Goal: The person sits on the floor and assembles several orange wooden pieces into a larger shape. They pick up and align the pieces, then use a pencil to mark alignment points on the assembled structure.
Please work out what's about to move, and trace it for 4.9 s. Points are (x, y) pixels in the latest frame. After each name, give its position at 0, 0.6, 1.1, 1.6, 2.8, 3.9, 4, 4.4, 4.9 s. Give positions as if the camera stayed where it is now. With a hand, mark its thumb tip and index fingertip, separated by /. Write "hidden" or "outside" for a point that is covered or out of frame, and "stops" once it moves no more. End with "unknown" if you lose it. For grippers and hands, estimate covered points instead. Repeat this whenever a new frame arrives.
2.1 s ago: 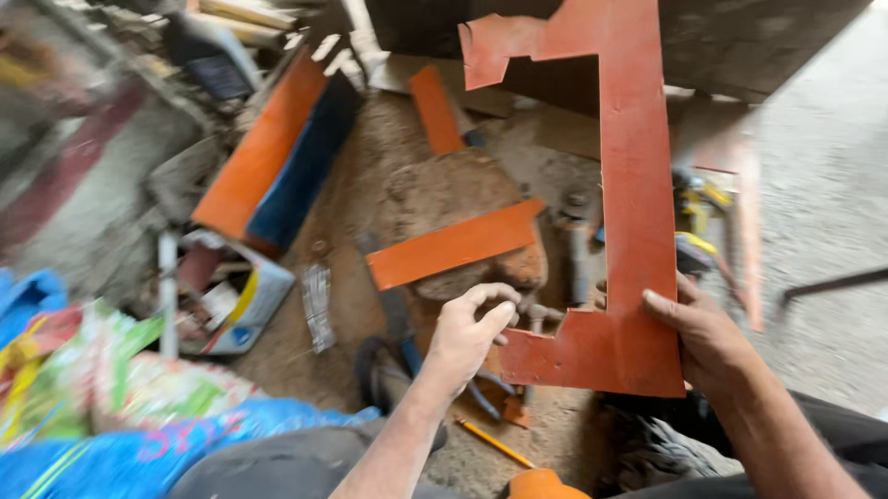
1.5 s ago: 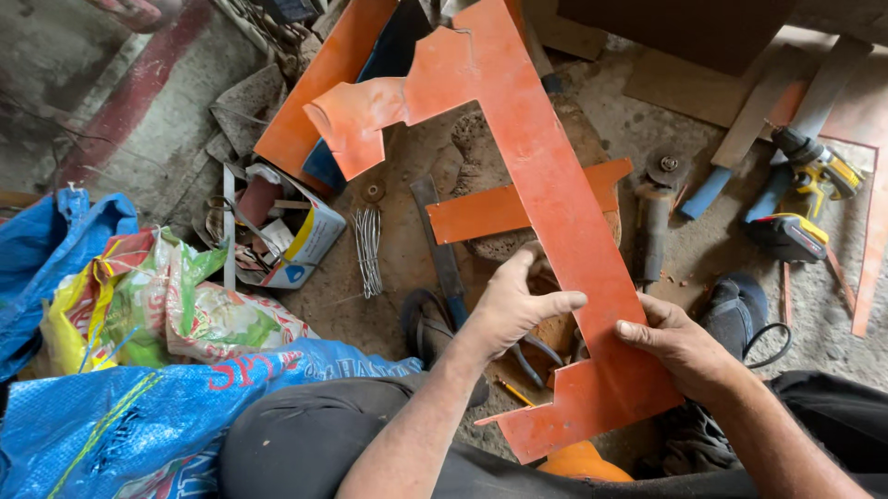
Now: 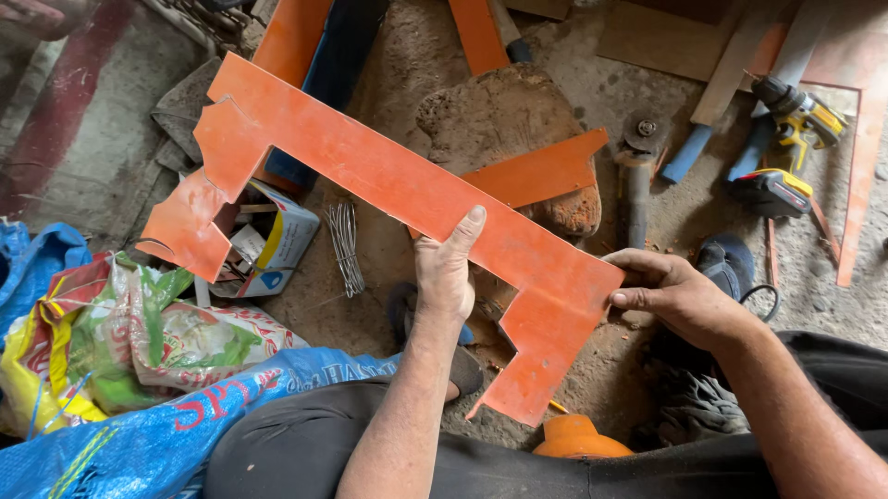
large C-shaped orange sheet: (402, 184) (412, 208) (390, 187) (429, 182) (459, 221) (515, 216) (518, 213) (533, 211) (537, 214)
left hand: (477, 218)/(467, 204) (394, 197)/(387, 180) (454, 211)/(450, 191) (525, 239)/(523, 233) (402, 200)/(408, 178) (509, 242)/(510, 219) (515, 246)/(513, 218) (534, 254)/(531, 218) (540, 254)/(535, 223)
right hand: (616, 298)/(597, 274) (620, 270)/(606, 262) (621, 257)/(609, 250) (601, 277)/(609, 241) (604, 273)/(601, 269) (574, 302)/(562, 290) stops

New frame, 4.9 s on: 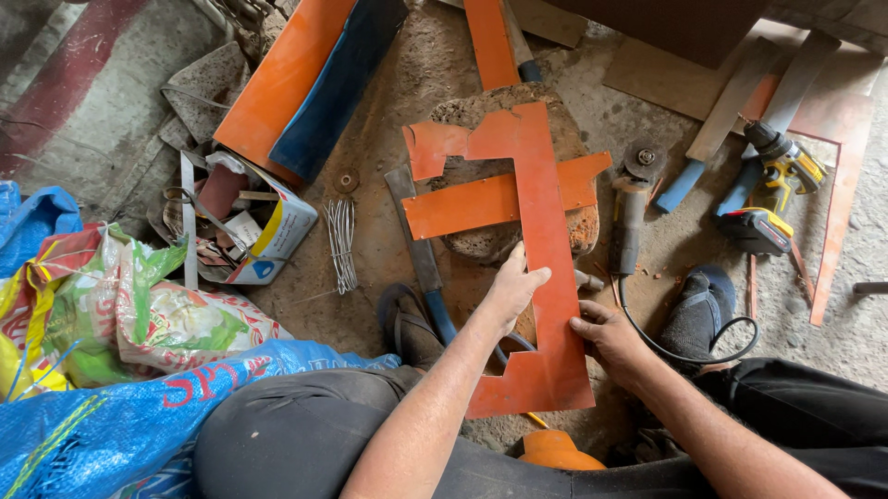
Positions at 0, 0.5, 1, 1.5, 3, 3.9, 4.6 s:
large C-shaped orange sheet: (545, 231) (547, 230) (533, 205) (530, 190) (569, 178) (567, 187) (553, 213)
left hand: (548, 270)/(543, 239) (545, 269)/(541, 240) (519, 223)/(521, 195) (525, 224)/(528, 200) (562, 245)/(566, 219) (557, 247)/(561, 226) (549, 256)/(553, 247)
right hand: (573, 318)/(562, 307) (574, 317)/(564, 305) (576, 315)/(564, 298) (587, 301)/(575, 300) (595, 286)/(577, 279) (583, 295)/(567, 282) (578, 295)/(564, 283)

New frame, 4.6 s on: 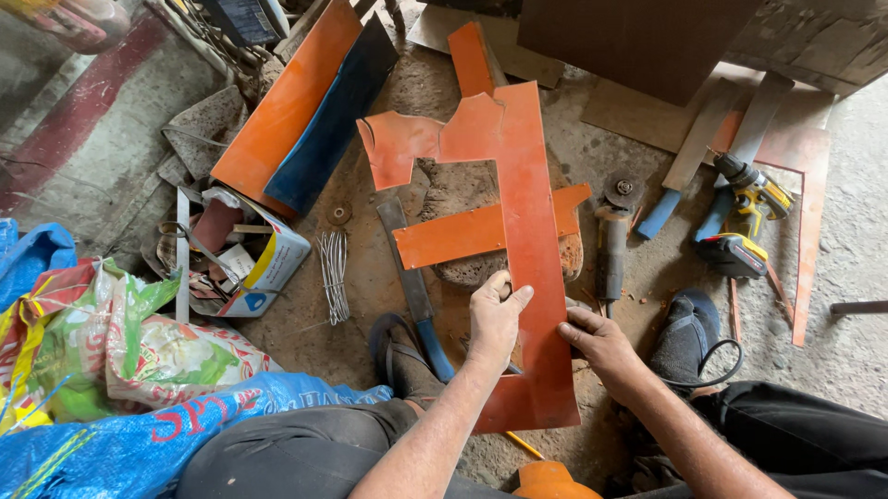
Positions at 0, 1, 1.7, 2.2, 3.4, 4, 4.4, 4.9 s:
large C-shaped orange sheet: (533, 247) (527, 269) (464, 219) (480, 204) (477, 194) (473, 249) (484, 252) (501, 267)
left hand: (530, 287)/(534, 279) (526, 302)/(529, 292) (472, 249)/(470, 245) (528, 306)/(527, 285) (528, 279)/(533, 273) (446, 233)/(454, 203) (460, 235)/(464, 207) (482, 241)/(488, 219)
right hand: (560, 326)/(547, 314) (557, 336)/(548, 324) (552, 368)/(537, 344) (570, 345)/(551, 320) (561, 343)/(547, 318) (563, 382)/(543, 364) (558, 382)/(545, 373) (552, 350)/(536, 335)

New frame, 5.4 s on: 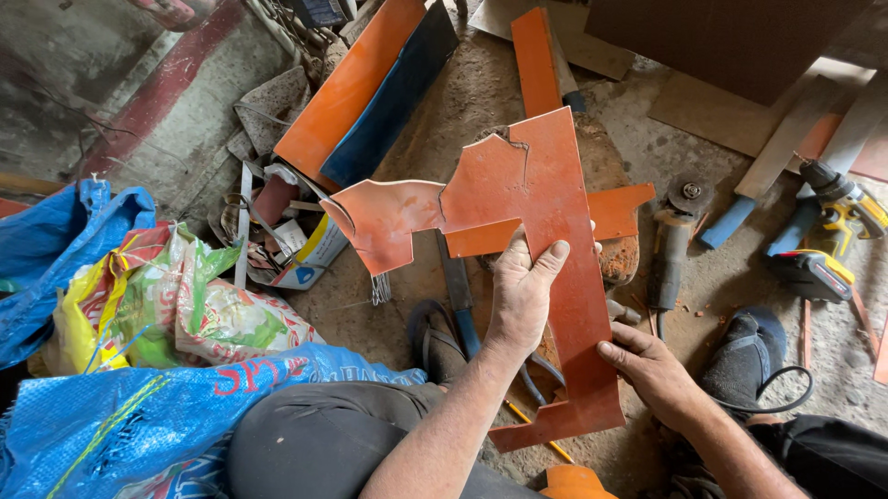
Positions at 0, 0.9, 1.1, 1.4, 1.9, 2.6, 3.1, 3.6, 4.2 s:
large C-shaped orange sheet: (572, 270) (577, 271) (575, 275) (577, 273) (602, 286) (597, 288) (582, 280) (680, 240) (693, 240)
orange notched piece with raised edges: (597, 215) (597, 215) (597, 215) (597, 215) (597, 215) (597, 215) (597, 215) (597, 215) (521, 212)
left hand: (562, 244)/(569, 222) (567, 245)/(558, 212) (563, 244)/(554, 211) (572, 251)/(571, 227) (587, 305)/(591, 288) (579, 297)/(580, 278) (565, 284)/(571, 280) (509, 267)/(489, 270) (420, 210)/(421, 207)
right hand: (604, 345)/(586, 330) (599, 349)/(581, 332) (598, 347)/(581, 332) (604, 342)/(586, 327) (623, 334)/(610, 323) (619, 333)/(608, 317) (604, 332)/(591, 324) (697, 294)/(685, 282) (709, 294)/(696, 284)

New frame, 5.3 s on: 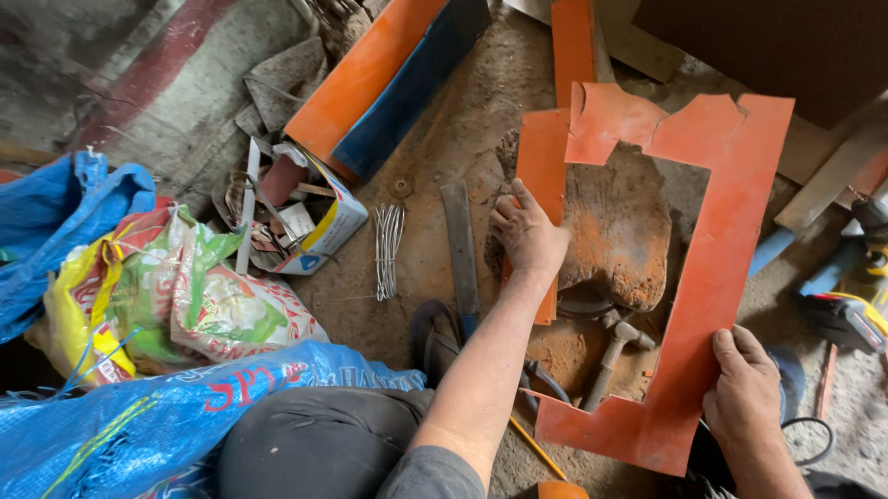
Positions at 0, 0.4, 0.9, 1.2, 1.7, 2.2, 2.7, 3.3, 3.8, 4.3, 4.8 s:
large C-shaped orange sheet: (715, 270) (717, 267) (696, 257) (695, 257) (715, 269) (700, 286) (653, 270) (527, 270) (521, 276) (524, 278) (556, 260)
orange notched piece with raised edges: (540, 208) (452, 213) (441, 232) (426, 219) (475, 204) (576, 216) (588, 213) (573, 218) (574, 213) (576, 215) (609, 235)
left hand: (566, 227)/(510, 180) (475, 222)/(422, 186) (460, 239)/(414, 211) (445, 227)/(397, 204) (470, 197)/(457, 185) (560, 219)/(545, 212) (668, 325)/(634, 237) (526, 296)/(545, 238) (524, 304)/(543, 246) (525, 306)/(548, 249) (543, 297)/(570, 241)
right hand: (723, 332)/(712, 320) (727, 328)/(715, 317) (711, 319)/(699, 310) (709, 317)/(698, 306) (721, 326)/(709, 314) (692, 337)/(685, 323) (604, 333)/(611, 309) (610, 325)/(633, 303) (625, 307)/(622, 296) (630, 306)/(629, 298) (673, 307)/(671, 281)

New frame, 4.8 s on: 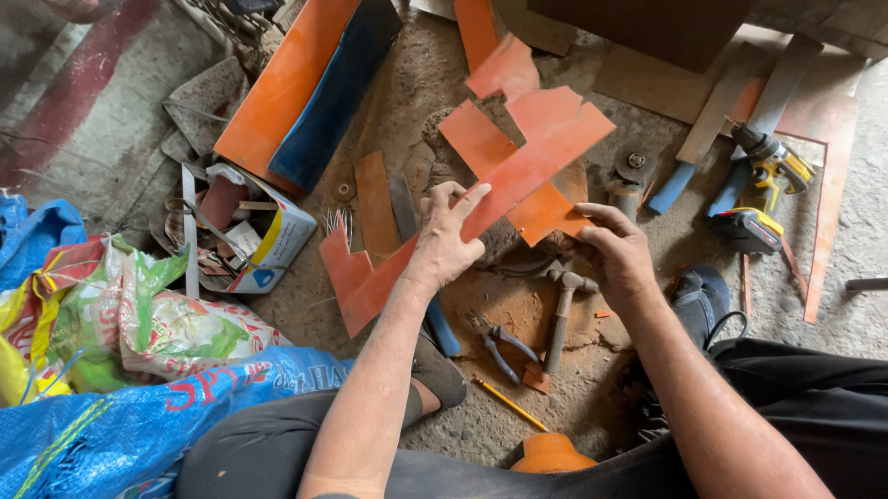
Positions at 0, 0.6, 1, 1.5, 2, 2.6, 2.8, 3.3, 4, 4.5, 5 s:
large C-shaped orange sheet: (475, 211) (531, 215) (540, 193) (534, 154) (480, 178) (478, 189) (477, 193) (448, 198) stops
orange notched piece with raised edges: (511, 175) (537, 178) (537, 183) (559, 190) (606, 209) (566, 253) (566, 255) (526, 223) (491, 225) (490, 209) (492, 224)
yellow pencil: (512, 405) (512, 405) (512, 405) (512, 405) (512, 405) (512, 405) (512, 405) (512, 405) (483, 381) (504, 400) (637, 189)
left hand: (472, 249)/(485, 191) (544, 250)/(545, 188) (517, 222)/(545, 167) (541, 218)/(553, 167) (499, 174)/(498, 149) (503, 177)/(509, 147) (502, 177)/(502, 149) (515, 207)/(513, 208) (474, 208)/(469, 217) (476, 200)/(472, 192) (481, 201)/(475, 188)
right hand: (585, 232)/(581, 210) (631, 209)/(621, 193) (627, 210)/(614, 186) (596, 213)/(590, 191) (622, 232)/(619, 220) (589, 265)/(595, 246) (589, 269)/(592, 244) (552, 257)/(554, 227) (510, 398)/(510, 393) (507, 425)/(500, 415) (624, 203)/(639, 196)

